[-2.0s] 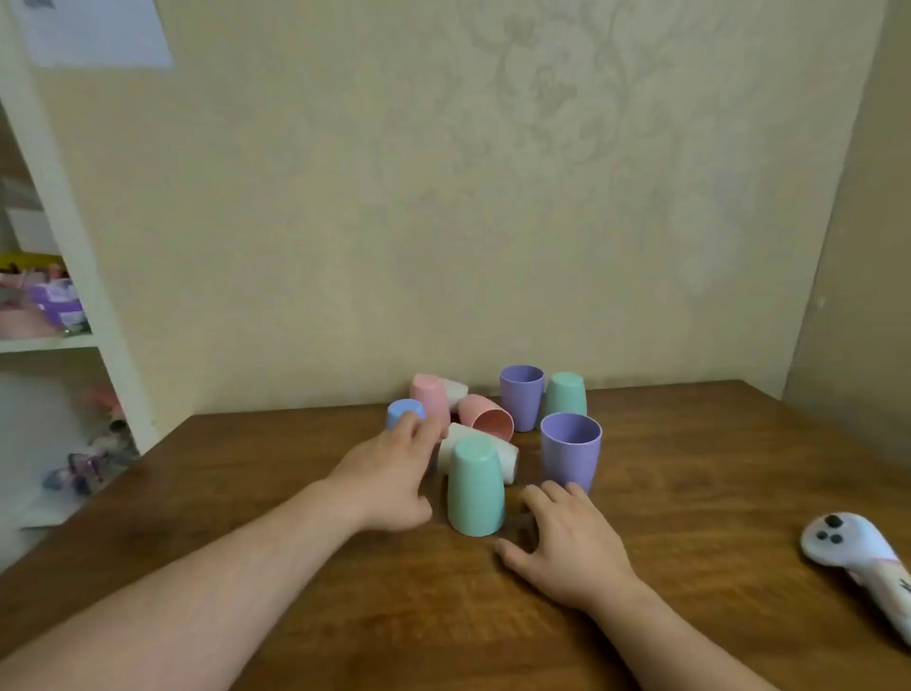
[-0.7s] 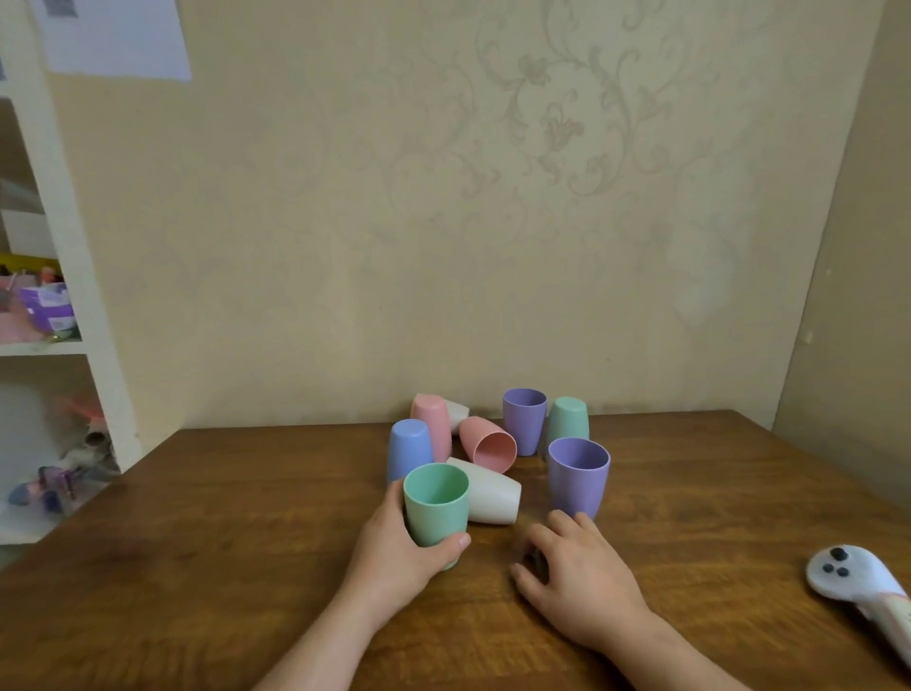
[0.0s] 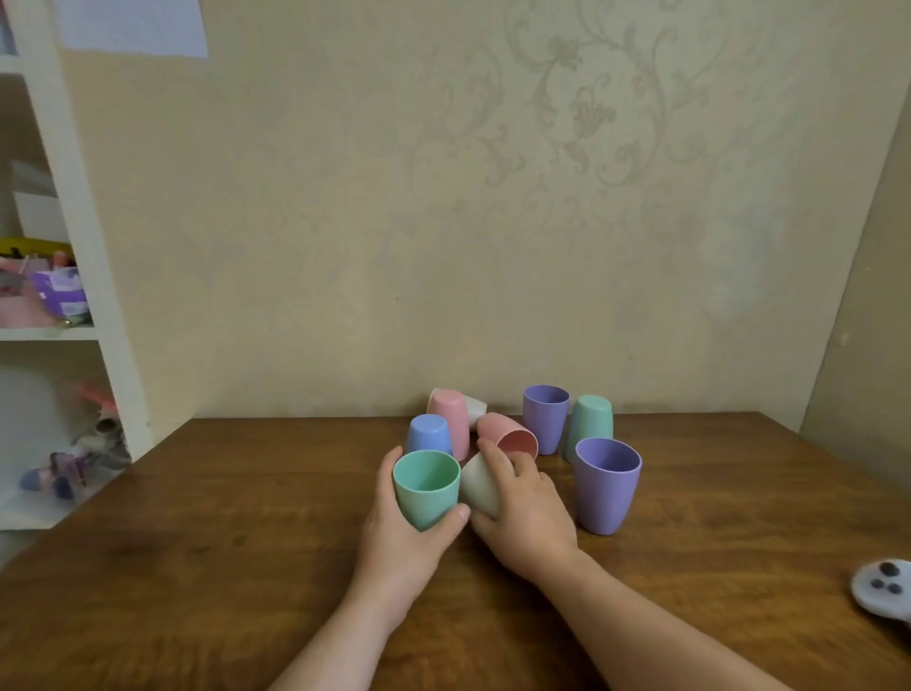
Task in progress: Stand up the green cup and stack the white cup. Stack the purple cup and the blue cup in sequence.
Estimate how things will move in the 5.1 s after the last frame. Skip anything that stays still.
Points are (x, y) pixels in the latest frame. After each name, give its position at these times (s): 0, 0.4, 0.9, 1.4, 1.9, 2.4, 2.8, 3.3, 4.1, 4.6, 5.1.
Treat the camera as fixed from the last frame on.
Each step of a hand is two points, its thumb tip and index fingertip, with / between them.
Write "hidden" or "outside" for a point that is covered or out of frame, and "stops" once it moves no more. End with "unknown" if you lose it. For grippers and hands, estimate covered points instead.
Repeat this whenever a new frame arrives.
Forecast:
green plastic cup: (427, 494) (438, 501) (432, 517) (453, 519) (506, 518) (507, 510) (506, 507) (502, 505) (540, 495) stops
white plastic cup: (483, 483) (474, 405) (439, 459) (454, 459) (502, 455) (505, 454) (505, 463) (492, 471) (540, 455) stops
purple plastic cup: (606, 484) (606, 484) (606, 484) (606, 484) (601, 484) (598, 465) (519, 383) (517, 420) (547, 411) stops
blue plastic cup: (428, 437) (428, 437) (428, 437) (428, 437) (428, 437) (428, 437) (428, 437) (428, 437) (444, 476) (448, 447) (445, 474)
left hand: (467, 516)/(409, 446) (468, 512)/(422, 454) (467, 523)/(413, 444) (487, 518)/(442, 454) (545, 500)/(486, 445) (548, 493)/(500, 445) (547, 496)/(503, 442) (546, 506)/(515, 444) (452, 451)/(467, 427) (459, 484)/(431, 433) (472, 482)/(430, 440)
right hand: (470, 508)/(483, 439) (450, 404)/(503, 338) (417, 494)/(448, 420) (466, 484)/(496, 384) (568, 488)/(607, 440) (565, 451)/(593, 427) (484, 382)/(508, 342) (480, 450)/(506, 406) (512, 516)/(549, 436) stops

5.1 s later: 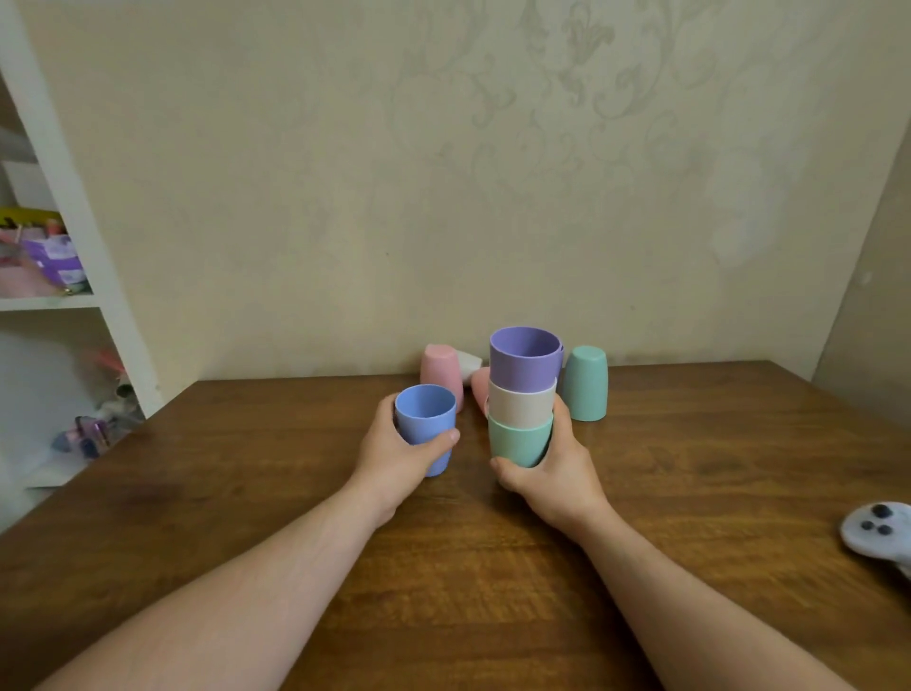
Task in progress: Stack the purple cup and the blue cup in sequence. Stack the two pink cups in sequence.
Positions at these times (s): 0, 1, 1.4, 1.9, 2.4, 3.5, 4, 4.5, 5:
green plastic cup: (520, 446) (522, 444) (479, 458) (443, 445) (443, 444) (440, 439) (436, 434) (433, 434) (399, 424)
white plastic cup: (521, 406) (526, 408) (474, 403) (436, 394) (435, 393) (437, 389) (446, 393) (445, 393) (400, 381)
purple plastic cup: (524, 362) (526, 372) (472, 364) (430, 357) (431, 357) (430, 358) (447, 357) (445, 361) (400, 347)
blue plastic cup: (426, 425) (525, 323) (470, 319) (426, 313) (425, 312) (426, 310) (425, 303) (413, 313) (380, 309)
pink plastic cup: (481, 389) (481, 389) (481, 389) (481, 389) (463, 360) (480, 343) (448, 187) (336, 144) (332, 208)
left hand: (458, 433)/(417, 393) (557, 362)/(517, 320) (512, 428)/(470, 359) (474, 412)/(427, 373) (473, 413)/(431, 377) (472, 392)/(426, 342) (471, 336)/(435, 305) (465, 340)/(449, 308) (420, 329)/(389, 306)
right hand: (494, 466)/(530, 391) (494, 464)/(533, 386) (487, 492)/(489, 409) (497, 426)/(533, 378) (484, 424)/(507, 386) (491, 430)/(519, 398) (492, 295)/(531, 284) (393, 276)/(432, 239) (460, 314)/(462, 291)

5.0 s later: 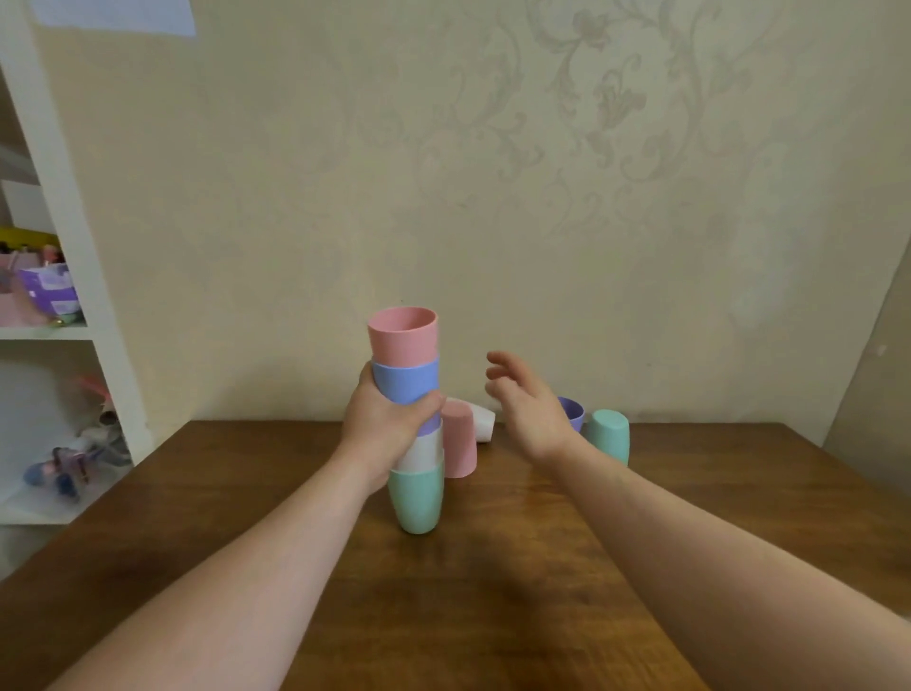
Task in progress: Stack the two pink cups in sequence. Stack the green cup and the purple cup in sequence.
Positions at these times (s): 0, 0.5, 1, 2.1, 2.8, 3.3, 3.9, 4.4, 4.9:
green plastic cup: (417, 500) (417, 496) (423, 506) (459, 524) (481, 516) (520, 505) (523, 518) (528, 522) (530, 522)
white plastic cup: (420, 452) (428, 454) (432, 461) (473, 476) (493, 469) (533, 461) (534, 471) stops
purple plastic cup: (427, 425) (435, 432) (440, 435) (486, 449) (500, 443) (539, 435) (540, 445) (535, 440) (533, 439)
blue plastic cup: (407, 382) (419, 390) (421, 389) (461, 402) (479, 397) (519, 391) (521, 399) (536, 405) (544, 405)
pink plastic cup: (404, 338) (419, 343) (421, 344) (460, 364) (479, 359) (518, 355) (519, 361) (528, 361) (547, 365)
pink plastic cup: (457, 437) (475, 463) (489, 484) (481, 306) (482, 309) (523, 308) (524, 312) (542, 313) (525, 327)
green plastic cup: (606, 437) (606, 437) (606, 437) (606, 437) (606, 437) (599, 457) (610, 491) (682, 303) (559, 247)
left hand: (443, 396)/(410, 368) (449, 406)/(421, 374) (459, 407)/(426, 372) (502, 412)/(473, 385) (517, 408)/(481, 378) (556, 406)/(516, 380) (562, 413)/(520, 384) (571, 371)/(476, 316) (570, 349)/(544, 346)
right hand: (488, 385)/(487, 356) (430, 458)/(430, 416) (487, 527)/(499, 461) (446, 329)/(497, 267) (526, 313)/(541, 275) (601, 466)/(592, 418) (603, 529)/(618, 455) (643, 299)/(696, 254) (510, 277)/(561, 203)

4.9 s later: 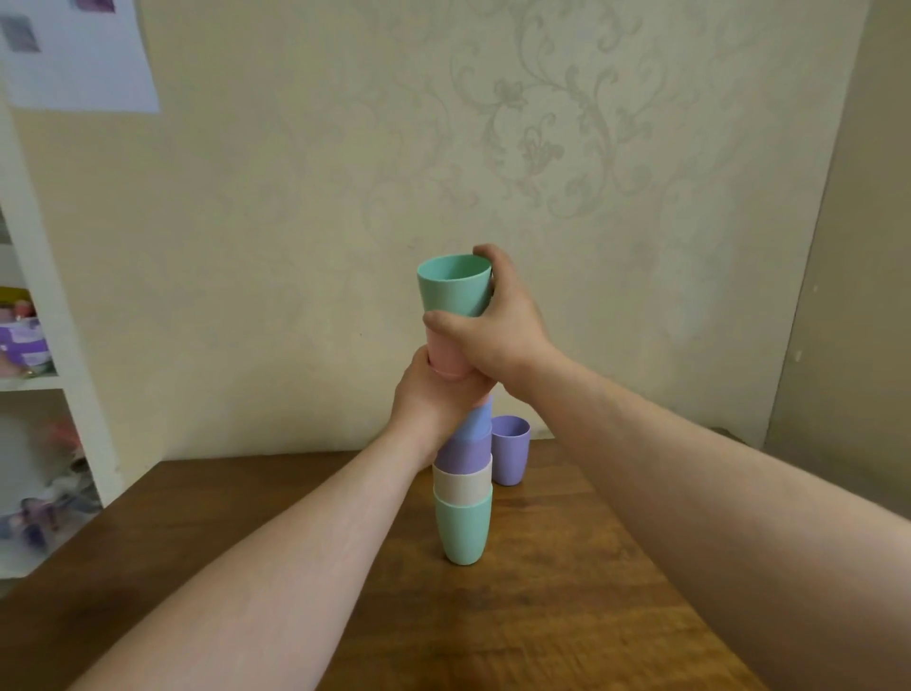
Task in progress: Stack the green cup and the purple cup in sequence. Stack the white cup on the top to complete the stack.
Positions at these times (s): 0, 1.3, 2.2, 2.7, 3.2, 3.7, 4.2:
green plastic cup: (463, 530) (461, 524) (461, 530) (461, 532) (462, 533) (473, 517) (478, 503)
white plastic cup: (463, 486) (463, 485) (467, 487) (466, 490) (469, 489) (469, 479) (481, 464)
purple plastic cup: (464, 454) (468, 457) (473, 457) (475, 461) (477, 461) (483, 444) (484, 438)
blue plastic cup: (473, 423) (466, 427) (462, 420) (461, 421) (460, 421) (485, 414) (484, 407)
pink plastic cup: (448, 355) (461, 353) (462, 352) (460, 355) (456, 354) (496, 345) (487, 340)
green plastic cup: (455, 289) (462, 307) (463, 306) (460, 312) (452, 307) (502, 303) (490, 299)
purple plastic cup: (508, 450) (505, 449) (567, 324) (461, 246) (454, 258) (508, 260) (491, 256)
white plastic cup: (403, 437) (403, 437) (403, 437) (403, 437) (403, 437) (403, 437) (435, 438)
left hand: (490, 372)/(472, 371) (488, 409)/(464, 381) (500, 413)/(449, 374) (496, 411)/(443, 377) (496, 420)/(446, 381) (484, 554)/(477, 484) (425, 471)/(429, 414)
right hand: (428, 313)/(472, 248) (483, 439)/(502, 393) (561, 301)/(623, 281) (439, 249)/(503, 175) (433, 289)/(455, 257) (465, 469)/(477, 433) (460, 458)/(480, 420)

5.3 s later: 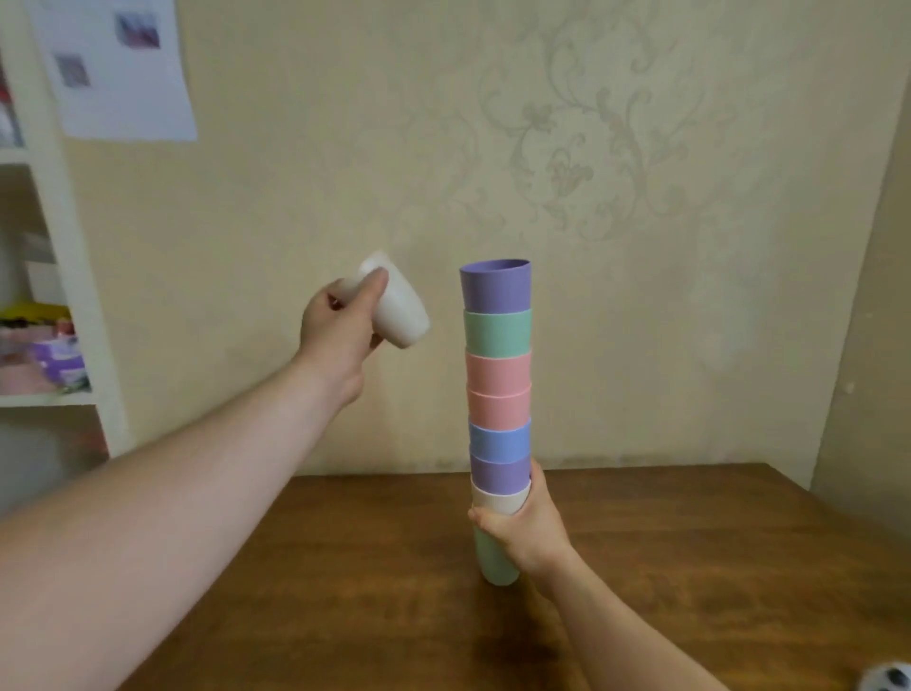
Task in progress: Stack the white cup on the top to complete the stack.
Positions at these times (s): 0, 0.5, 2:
green plastic cup: (495, 557) (496, 558) (485, 518)
white plastic cup: (500, 500) (500, 501) (487, 480)
purple plastic cup: (500, 474) (500, 475) (487, 452)
blue plastic cup: (500, 442) (499, 444) (486, 424)
pink plastic cup: (500, 409) (498, 411) (485, 392)
pink plastic cup: (498, 373) (497, 375) (484, 360)
white plastic cup: (389, 302) (502, 241) (480, 248)
left hand: (379, 274)/(361, 279) (524, 239)/(495, 227) (499, 518)/(478, 469)
right hand: (468, 517)/(505, 461) (470, 518)/(504, 460) (473, 527)/(494, 487)

